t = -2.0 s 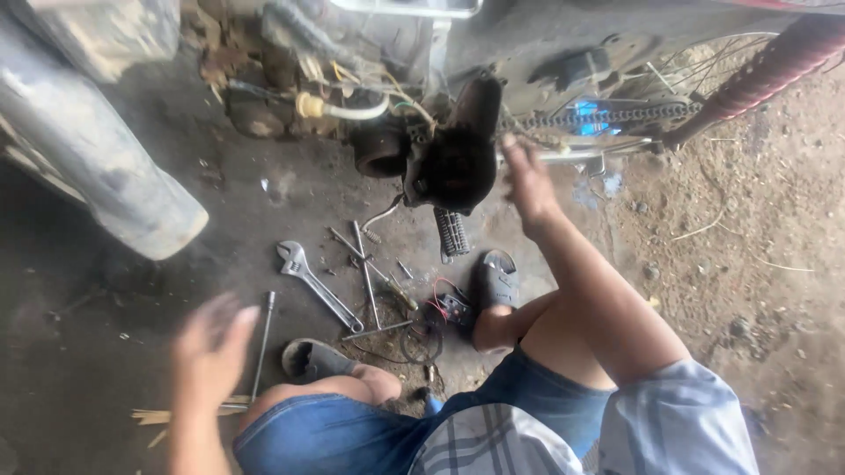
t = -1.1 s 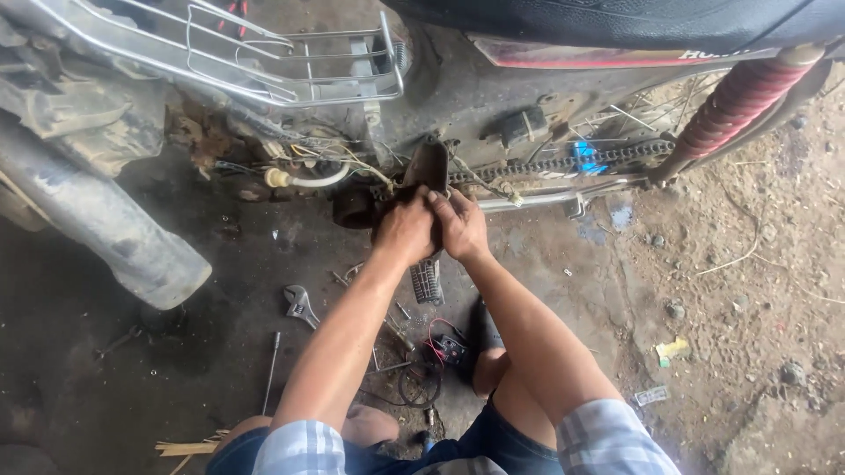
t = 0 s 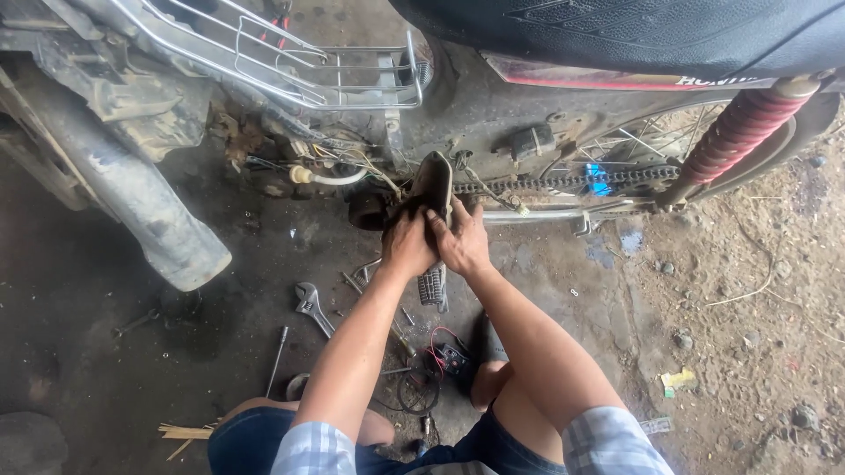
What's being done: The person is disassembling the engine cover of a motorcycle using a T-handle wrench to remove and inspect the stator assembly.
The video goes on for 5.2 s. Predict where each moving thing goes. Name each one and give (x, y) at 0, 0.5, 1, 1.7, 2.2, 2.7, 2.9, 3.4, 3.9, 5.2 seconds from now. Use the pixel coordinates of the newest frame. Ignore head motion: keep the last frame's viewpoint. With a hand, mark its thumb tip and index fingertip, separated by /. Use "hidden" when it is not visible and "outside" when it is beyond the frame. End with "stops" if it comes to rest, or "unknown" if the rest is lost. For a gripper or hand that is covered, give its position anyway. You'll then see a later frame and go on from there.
metal engine side cover: (430, 198) (431, 195) (411, 204) (386, 236) (370, 244) (373, 230) (364, 215) (566, 237) (511, 298) (475, 289)
stator plate with coils and wires: hidden hidden hidden hidden hidden hidden hidden (392, 246) (393, 250) (330, 266)
left hand: (437, 246)/(427, 210) (430, 239)/(426, 213) (423, 247)/(418, 238) (387, 263)/(388, 256) (349, 258)/(354, 254) (354, 243)/(349, 230) (338, 262)/(329, 219) (383, 254)/(365, 244) (387, 253)/(375, 252) (303, 253)/(303, 248)
right hand: (427, 212)/(444, 193) (430, 205)/(448, 191) (404, 222)/(436, 192) (372, 273)/(396, 197) (359, 301)/(387, 216) (364, 284)/(385, 203) (359, 265)/(382, 179) (640, 257)/(603, 185) (547, 307)/(520, 301) (381, 262)/(384, 256)

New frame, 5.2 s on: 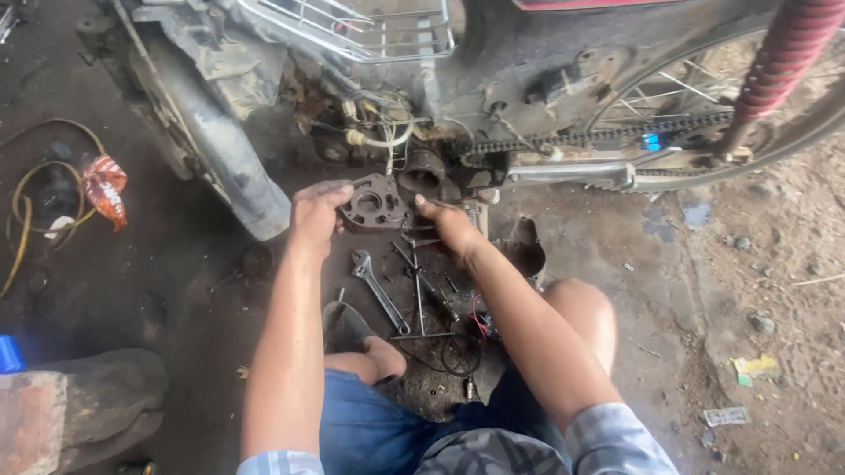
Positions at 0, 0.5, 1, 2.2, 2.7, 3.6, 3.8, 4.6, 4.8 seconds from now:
stator plate with coils and wires: (374, 203) (346, 198) (341, 190) (372, 210) (373, 207) (373, 228) (369, 227) (369, 228) (380, 222)
left hand: (351, 188)/(351, 186) (355, 237)/(346, 232) (356, 228)/(344, 231) (342, 236)/(318, 215) (362, 227)/(341, 205) (342, 242)/(334, 229) (334, 231)/(333, 225) (338, 232)/(330, 229) (336, 228)/(318, 214)
right hand: (418, 198)/(423, 202) (375, 207)/(362, 205) (367, 199)/(361, 201) (401, 212)/(387, 212) (397, 210)/(393, 204) (390, 243)/(382, 212) (384, 244)/(381, 214) (384, 244)/(380, 217) (392, 240)/(386, 215)

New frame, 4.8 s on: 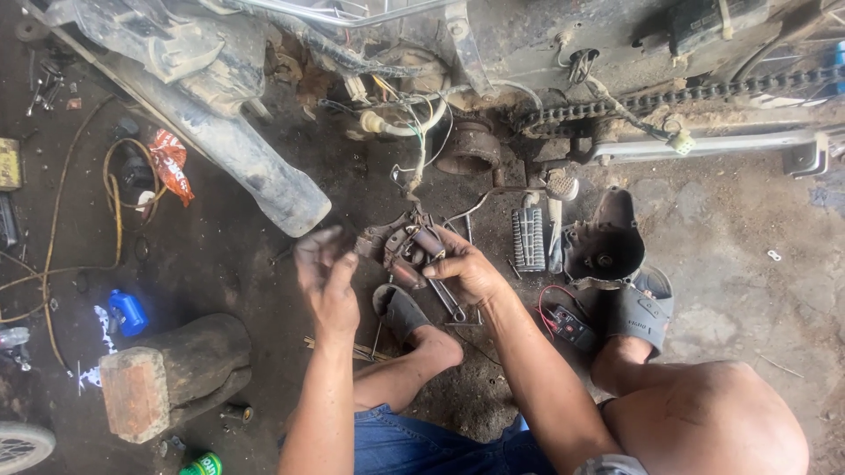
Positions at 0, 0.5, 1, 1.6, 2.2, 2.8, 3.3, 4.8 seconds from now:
stator plate with coils and wires: (407, 251) (435, 259) (430, 257) (426, 253) (445, 257) (448, 259) (452, 254) (432, 258)
left hand: (355, 254)/(333, 236) (411, 239)/(398, 203) (406, 236)/(387, 198) (403, 235)/(384, 193) (401, 240)/(393, 195) (411, 249)/(396, 195) (405, 242)/(367, 172) (396, 247)/(369, 196)
right hand: (421, 278)/(415, 237) (459, 277)/(431, 241) (452, 276)/(427, 243) (451, 276)/(431, 250) (469, 270)/(433, 231) (475, 251)/(438, 226) (473, 254)/(435, 218) (455, 262)/(433, 229)

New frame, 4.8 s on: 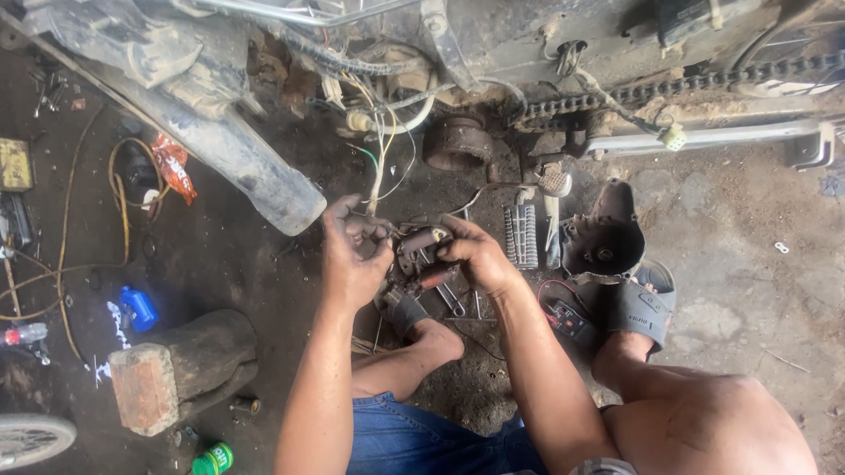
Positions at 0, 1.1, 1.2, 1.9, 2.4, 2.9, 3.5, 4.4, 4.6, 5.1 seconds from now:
left hand: (386, 247)/(357, 196) (381, 248)/(345, 192) (382, 248)/(346, 194) (377, 244)/(344, 197) (380, 242)/(342, 197) (380, 243)/(347, 194) (381, 241)/(338, 189) (364, 301)/(323, 241) (395, 304)/(328, 261) (367, 299)/(331, 267)
right hand: (444, 262)/(423, 229) (452, 258)/(418, 223) (448, 262)/(410, 223) (452, 268)/(404, 222) (443, 250)/(405, 216) (443, 251)/(415, 217) (452, 251)/(408, 218) (454, 232)/(423, 235) (451, 241)/(420, 242) (434, 233)/(411, 253)

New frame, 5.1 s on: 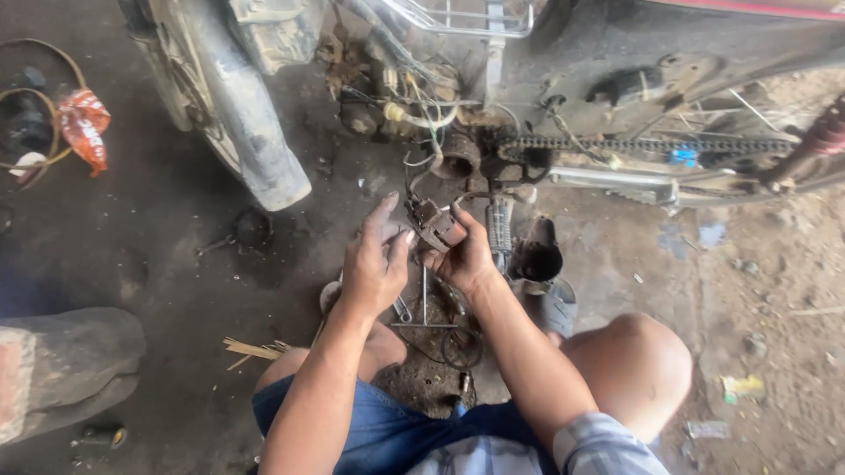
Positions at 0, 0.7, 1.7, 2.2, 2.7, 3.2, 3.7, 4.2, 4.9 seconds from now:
stator plate with coils and wires: (437, 227) (447, 235) (429, 227) (423, 226) (415, 226) (413, 224) (430, 219) (439, 222) (428, 232)
left hand: (405, 236)/(392, 196) (435, 219)/(424, 181) (422, 243)/(404, 224) (401, 251)/(399, 236) (380, 242)/(383, 237) (383, 232)/(381, 229) (403, 239)/(406, 243) (412, 249)/(410, 249) (410, 259)/(408, 256)
right hand: (451, 202)/(429, 215) (439, 240)/(434, 253) (431, 231)/(420, 242) (450, 211)/(433, 208) (440, 234)/(434, 192) (439, 232)/(432, 188) (453, 232)/(443, 191) (466, 241)/(449, 204) (455, 243)/(440, 199)

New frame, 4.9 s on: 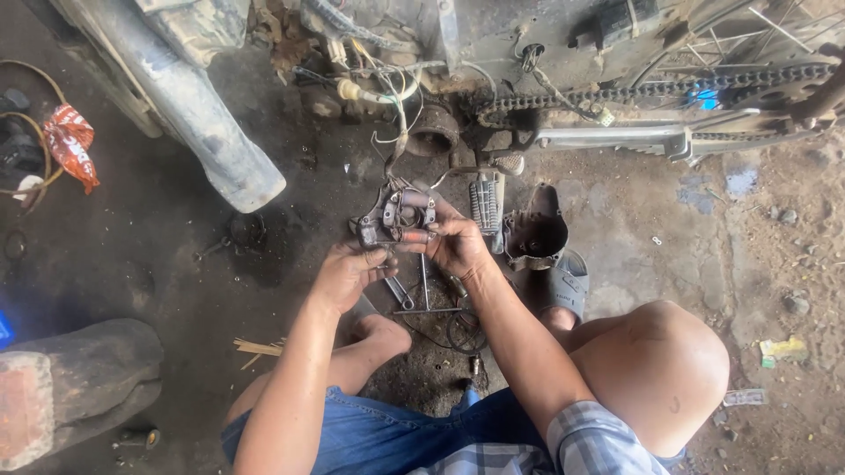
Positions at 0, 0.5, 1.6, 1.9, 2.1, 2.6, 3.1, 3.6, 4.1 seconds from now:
left hand: (387, 250)/(386, 246) (398, 248)/(397, 238) (377, 191)/(352, 152) (390, 190)/(365, 150) (386, 193)/(361, 146) (383, 199)/(366, 154) (379, 199)/(346, 142) (377, 204)/(349, 151) (369, 174)/(375, 155)

